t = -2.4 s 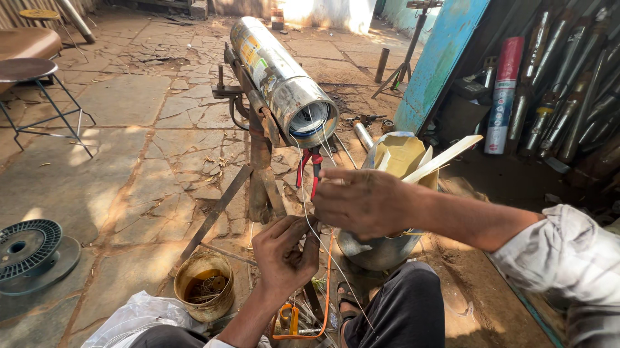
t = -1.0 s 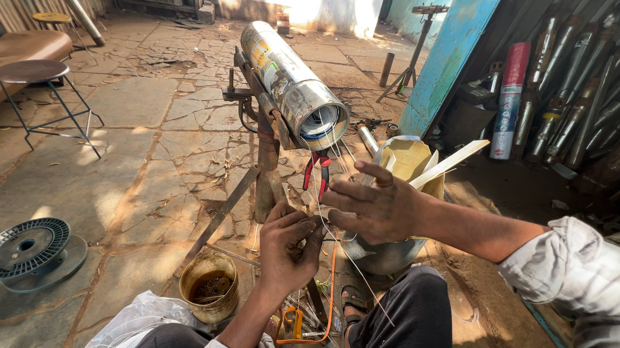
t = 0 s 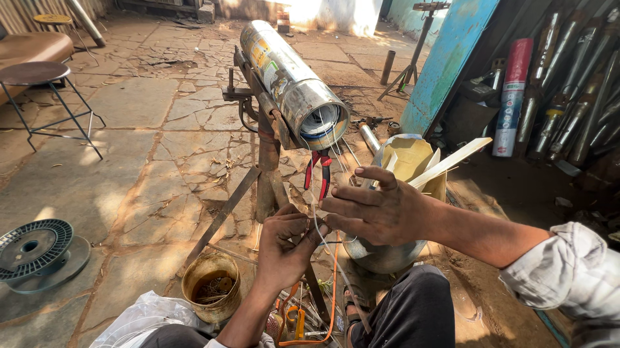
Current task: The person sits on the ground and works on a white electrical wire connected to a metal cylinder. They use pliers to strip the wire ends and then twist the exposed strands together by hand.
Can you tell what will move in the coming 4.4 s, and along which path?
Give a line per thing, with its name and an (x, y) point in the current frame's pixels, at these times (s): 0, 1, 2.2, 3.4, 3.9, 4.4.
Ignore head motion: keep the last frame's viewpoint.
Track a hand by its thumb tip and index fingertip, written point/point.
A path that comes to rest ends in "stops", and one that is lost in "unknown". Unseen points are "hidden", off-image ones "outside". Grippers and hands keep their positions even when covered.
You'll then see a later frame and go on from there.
red and black pliers: (319, 166) (319, 166) (391, 269) (396, 270) (395, 261) (338, 150)
white electrical wires: (315, 207) (320, 216) (324, 207) stops
orange cable: (332, 317) (338, 318) (358, 312) (335, 335) (336, 335) hidden
left hand: (324, 231)/(322, 235) (328, 232)/(330, 237) (336, 243)/(337, 238) (340, 259)/(340, 240) (338, 253)/(335, 245) (337, 257)/(332, 249)
right hand: (342, 222)/(328, 219) (365, 167)/(369, 156) (401, 303)/(370, 275) (431, 320)/(388, 284) (426, 300)/(390, 274) (328, 176)/(326, 166)

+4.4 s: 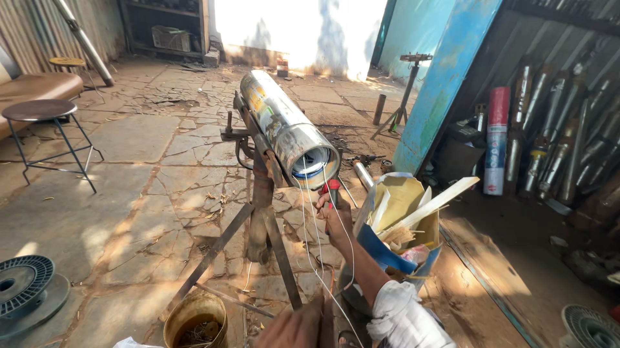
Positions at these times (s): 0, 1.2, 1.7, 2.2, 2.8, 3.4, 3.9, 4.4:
red and black pliers: (330, 189) (310, 207) stops
white electrical wires: (316, 246) (315, 262) (323, 258) (329, 255) (333, 252) (339, 255) stops
left hand: (327, 301)/(322, 292) (354, 308)/(361, 302) (368, 317)/(374, 307) (359, 310)/(357, 311) (362, 314)/(363, 313) (364, 316)/(361, 312) stops
right hand: (320, 215)/(319, 205) outside (402, 325)/(398, 306) (394, 327)/(405, 296) (391, 312)/(377, 301) (378, 322)/(384, 308) (376, 323)/(378, 320) (370, 316)/(374, 321)

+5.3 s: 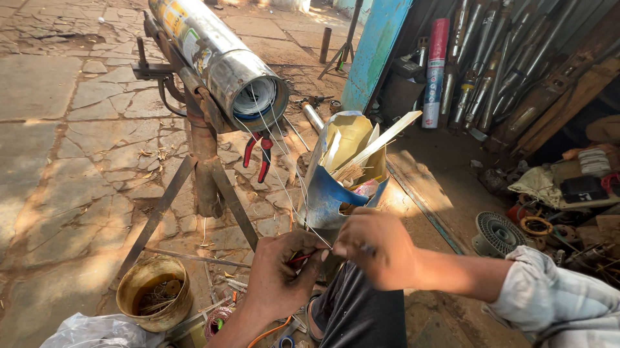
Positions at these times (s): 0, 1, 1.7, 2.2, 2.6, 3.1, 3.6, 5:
white electrical wires: (293, 191) (291, 192) (289, 163) (283, 161) (286, 152) stops
left hand: (318, 255)/(321, 247) (318, 255)/(319, 248) (303, 249)/(299, 247) (288, 234)/(287, 229) (284, 239)/(287, 228) (275, 240)/(283, 226) (280, 237)/(285, 230) (279, 232)/(280, 229)
right hand: (335, 254)/(341, 245) (340, 254)/(334, 243) (323, 217)/(298, 206) (312, 232)/(292, 225) (315, 231)/(290, 221) (308, 229)/(300, 224) (320, 231)/(304, 225) (309, 227)/(295, 223)

